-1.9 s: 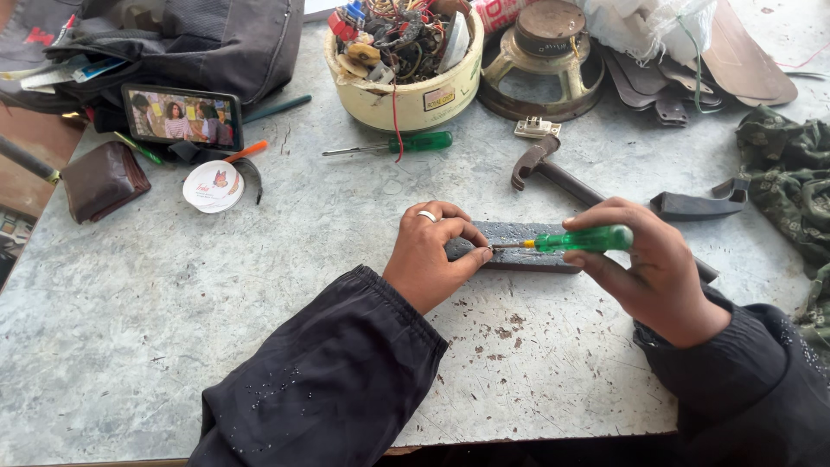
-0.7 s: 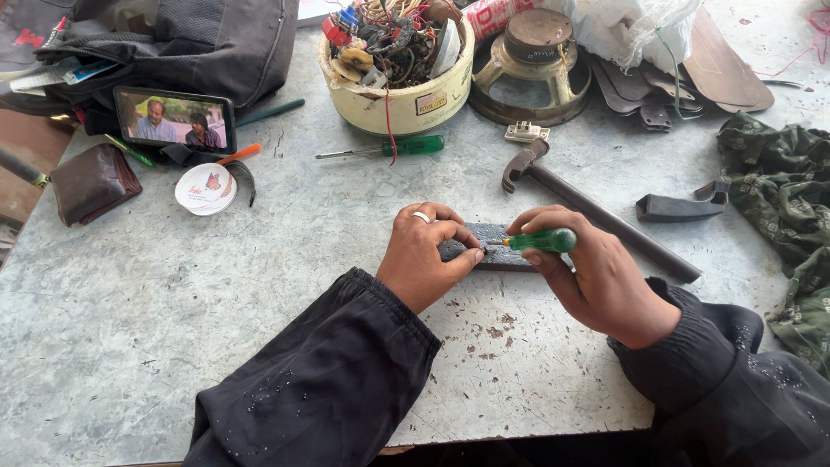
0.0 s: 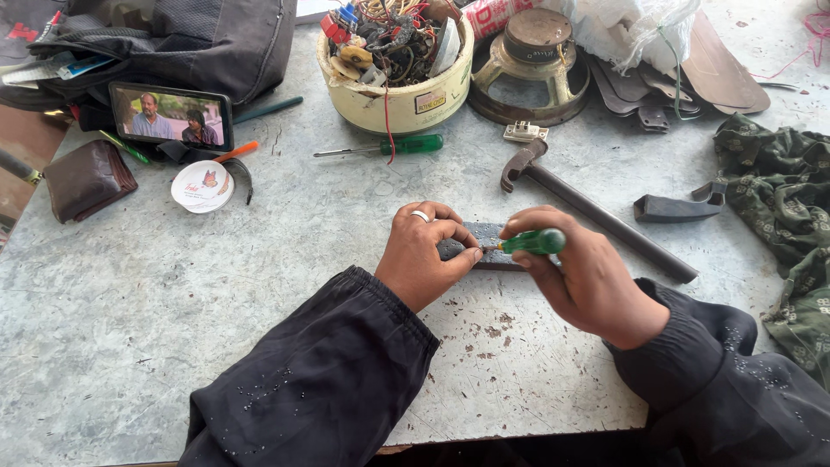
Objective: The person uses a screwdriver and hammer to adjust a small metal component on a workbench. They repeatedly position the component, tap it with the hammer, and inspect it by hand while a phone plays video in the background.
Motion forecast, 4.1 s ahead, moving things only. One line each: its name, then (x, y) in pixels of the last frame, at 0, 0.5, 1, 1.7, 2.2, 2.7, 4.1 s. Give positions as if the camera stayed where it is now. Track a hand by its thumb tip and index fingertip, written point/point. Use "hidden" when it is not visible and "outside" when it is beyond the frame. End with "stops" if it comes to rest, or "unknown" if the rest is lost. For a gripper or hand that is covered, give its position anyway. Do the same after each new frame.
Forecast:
green screwdriver with yellow collar: (524, 243) (495, 207) (491, 201) (472, 202) (478, 196) (491, 198) (494, 203)
claw hammer: (581, 204) (581, 204) (581, 204) (564, 198) (658, 129) (759, 58) outside
left hand: (475, 255)/(470, 251) (476, 255)/(472, 247) (480, 211)/(486, 174) (486, 203)/(481, 173) (493, 206)/(486, 183) (491, 215)/(489, 185) (493, 222)/(494, 196)
right hand: (513, 259)/(516, 223) (485, 228)/(483, 196) (485, 230)/(483, 206) (564, 207)/(570, 193) (649, 195)/(664, 84) (753, 207)/(734, 127) (748, 202)/(731, 80)

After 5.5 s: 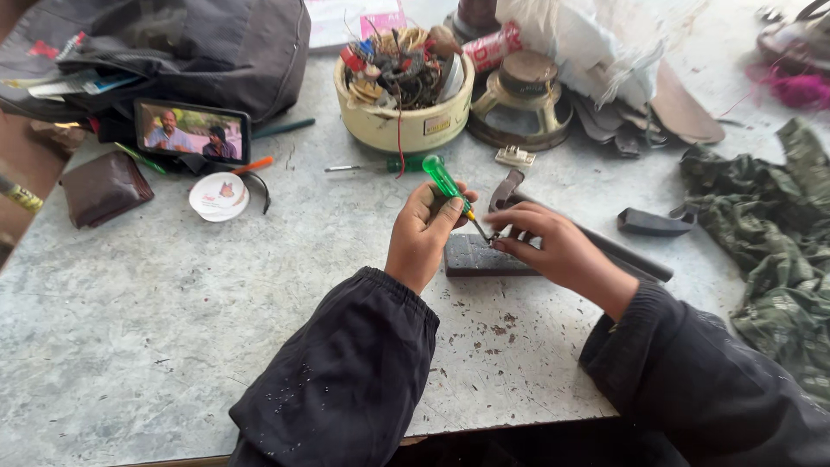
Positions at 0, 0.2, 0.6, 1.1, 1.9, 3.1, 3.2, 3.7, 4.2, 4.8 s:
green screwdriver with yellow collar: (455, 195) (450, 195) (449, 200) (453, 211) (460, 232) (466, 238) (466, 237) (471, 238) (476, 243) (475, 245)
small metal component: (493, 240) (500, 233) (509, 241) (523, 232) (520, 235) (512, 232) (513, 232) (519, 227) (522, 232) (527, 234)
left hand: (456, 201)/(462, 188) (450, 199)/(458, 190) (437, 194)/(449, 190) (448, 199)/(447, 196) (482, 234)/(480, 230) (497, 244)/(499, 239) (499, 244)/(499, 238) (511, 247)/(510, 227) (515, 250)/(515, 230) (515, 252)/(515, 235)
right hand: (505, 246)/(493, 222) (504, 246)/(497, 231) (516, 252)/(507, 239) (512, 256)/(505, 230) (508, 256)/(514, 227) (523, 244)/(521, 228) (523, 242)/(521, 228) (531, 243)/(528, 231) (530, 242)/(521, 229) (529, 245)/(527, 236)

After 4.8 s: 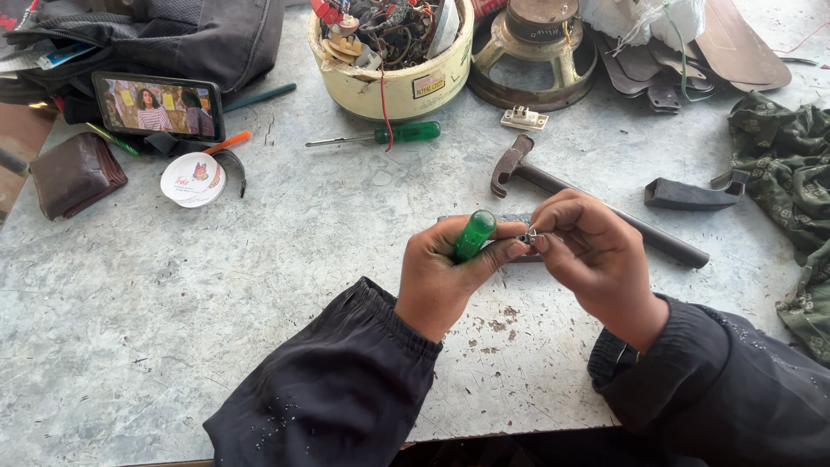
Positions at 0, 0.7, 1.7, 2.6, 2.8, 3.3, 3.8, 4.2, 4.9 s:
green screwdriver with yellow collar: (468, 244) (473, 252) (482, 256) (476, 248) (478, 253) (471, 249) (474, 258) (457, 250) (456, 218)
small metal component: (530, 236) (524, 251) (524, 250) (521, 245) (519, 250) (521, 234) (517, 245) (521, 236) (502, 253)
left hand: (518, 253)/(519, 231) (504, 239)/(514, 258) (519, 250)/(509, 257) (518, 245)/(511, 244) (514, 246)/(498, 253) (513, 242)/(508, 232) (515, 249)/(499, 245) (515, 247)/(510, 229) (481, 218)/(474, 181)
right hand: (539, 241)/(536, 230) (535, 253)/(540, 241) (523, 266)/(531, 240) (531, 251)/(535, 233) (527, 261)/(530, 244) (529, 247)/(532, 229) (532, 250)/(534, 237) (540, 239)/(530, 224) (505, 256)/(511, 240)

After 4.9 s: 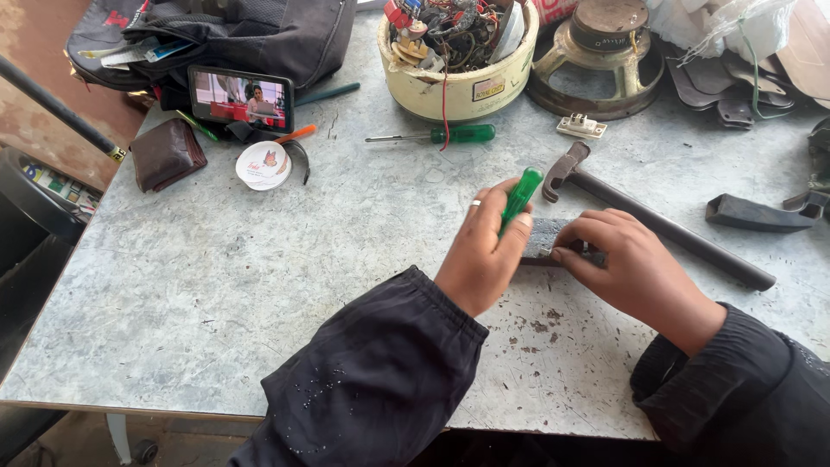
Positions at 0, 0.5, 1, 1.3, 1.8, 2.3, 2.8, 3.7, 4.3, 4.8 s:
green screwdriver with yellow collar: (514, 210) (538, 239) (527, 225) (539, 220) stops
claw hammer: (639, 211) (639, 211) (639, 211) (627, 209) (630, 208) (639, 203) (625, 226) (629, 230) (608, 248) (628, 241)
small metal component: (550, 254) hidden hidden hidden hidden hidden (514, 232) (524, 242) stops
left hand: (534, 216)/(529, 179) (549, 253)/(542, 209) (526, 283)/(530, 285) (523, 291)/(526, 294) (548, 274)/(550, 268) (521, 242)/(523, 233) (516, 237)/(515, 200) (509, 249)/(518, 199) (510, 260)/(513, 191) (512, 263)/(514, 187)
right hand: (553, 256)/(560, 241) (579, 250)/(563, 214) (580, 228)/(572, 210) (616, 210)/(594, 201) (616, 213)/(617, 181) (621, 202)/(614, 168) (610, 240)/(604, 186) (606, 254)/(590, 202) (598, 269)/(574, 220) (623, 261)/(602, 222)

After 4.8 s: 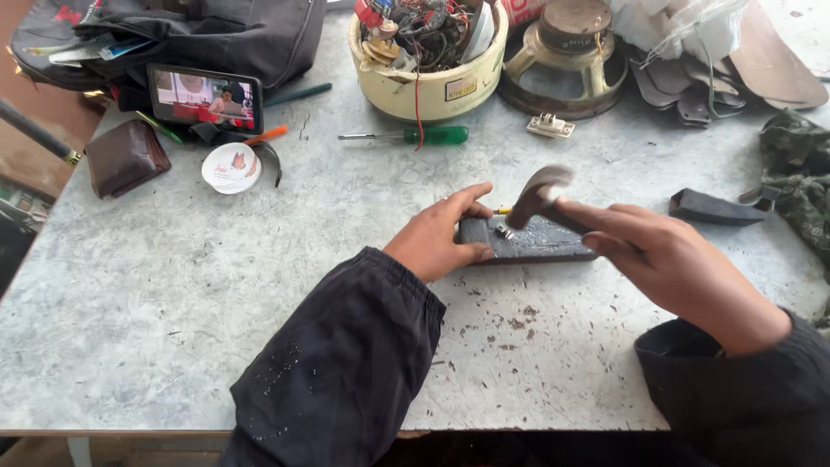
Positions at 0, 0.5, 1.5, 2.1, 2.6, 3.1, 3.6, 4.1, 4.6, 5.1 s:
claw hammer: (597, 231) (596, 230) (594, 236) (617, 203) (624, 218) stops
small metal component: (504, 232) (504, 232) (500, 232) (505, 240) (528, 247) (536, 246) (545, 247) stops
left hand: (489, 257)/(489, 185) (485, 253)/(494, 216) (489, 243)/(488, 231) (498, 246)/(506, 232) (518, 249)/(528, 228) (531, 249)/(524, 241) (538, 249)/(528, 250) stops
right hand: (593, 251)/(572, 215) (590, 255)/(568, 212) (573, 256)/(552, 204) (604, 211)/(594, 176) (547, 260)/(542, 241) (549, 258)/(549, 243) stops

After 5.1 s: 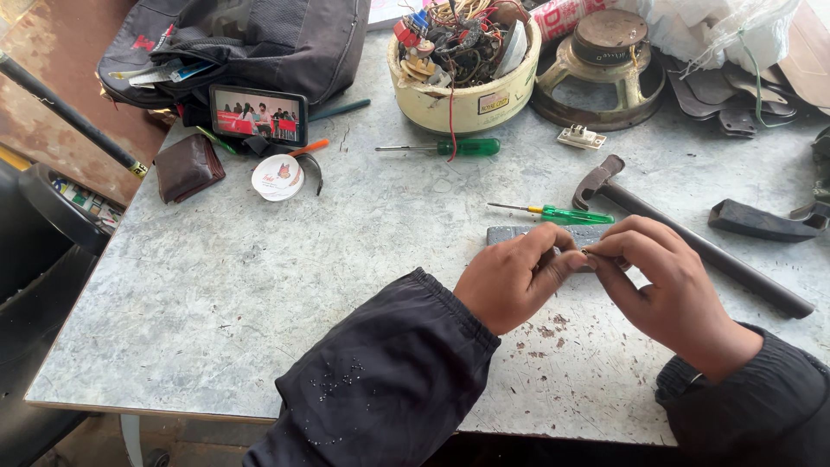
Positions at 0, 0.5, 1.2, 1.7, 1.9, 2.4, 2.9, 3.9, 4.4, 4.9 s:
small metal component: (585, 253) (584, 254) (581, 256) (580, 254) (582, 250) (581, 257) (580, 257) (599, 266) (596, 259) (590, 262)
left hand: (579, 260)/(563, 258) (577, 261)/(564, 252) (578, 250)/(562, 263) (576, 251)/(562, 257) (578, 265)/(565, 243) (578, 253)/(571, 256) (579, 274)/(569, 253) (589, 292)/(599, 269) (589, 284)/(579, 260) (582, 264)/(572, 254)
right hand: (588, 265)/(593, 253) (589, 266)/(595, 254) (589, 266)/(592, 254) (589, 264)/(592, 252) (592, 263)/(593, 249) (589, 265)/(593, 252) (595, 263)/(597, 248) (600, 269)/(587, 281) (605, 268)/(602, 268) (599, 273)/(607, 263)

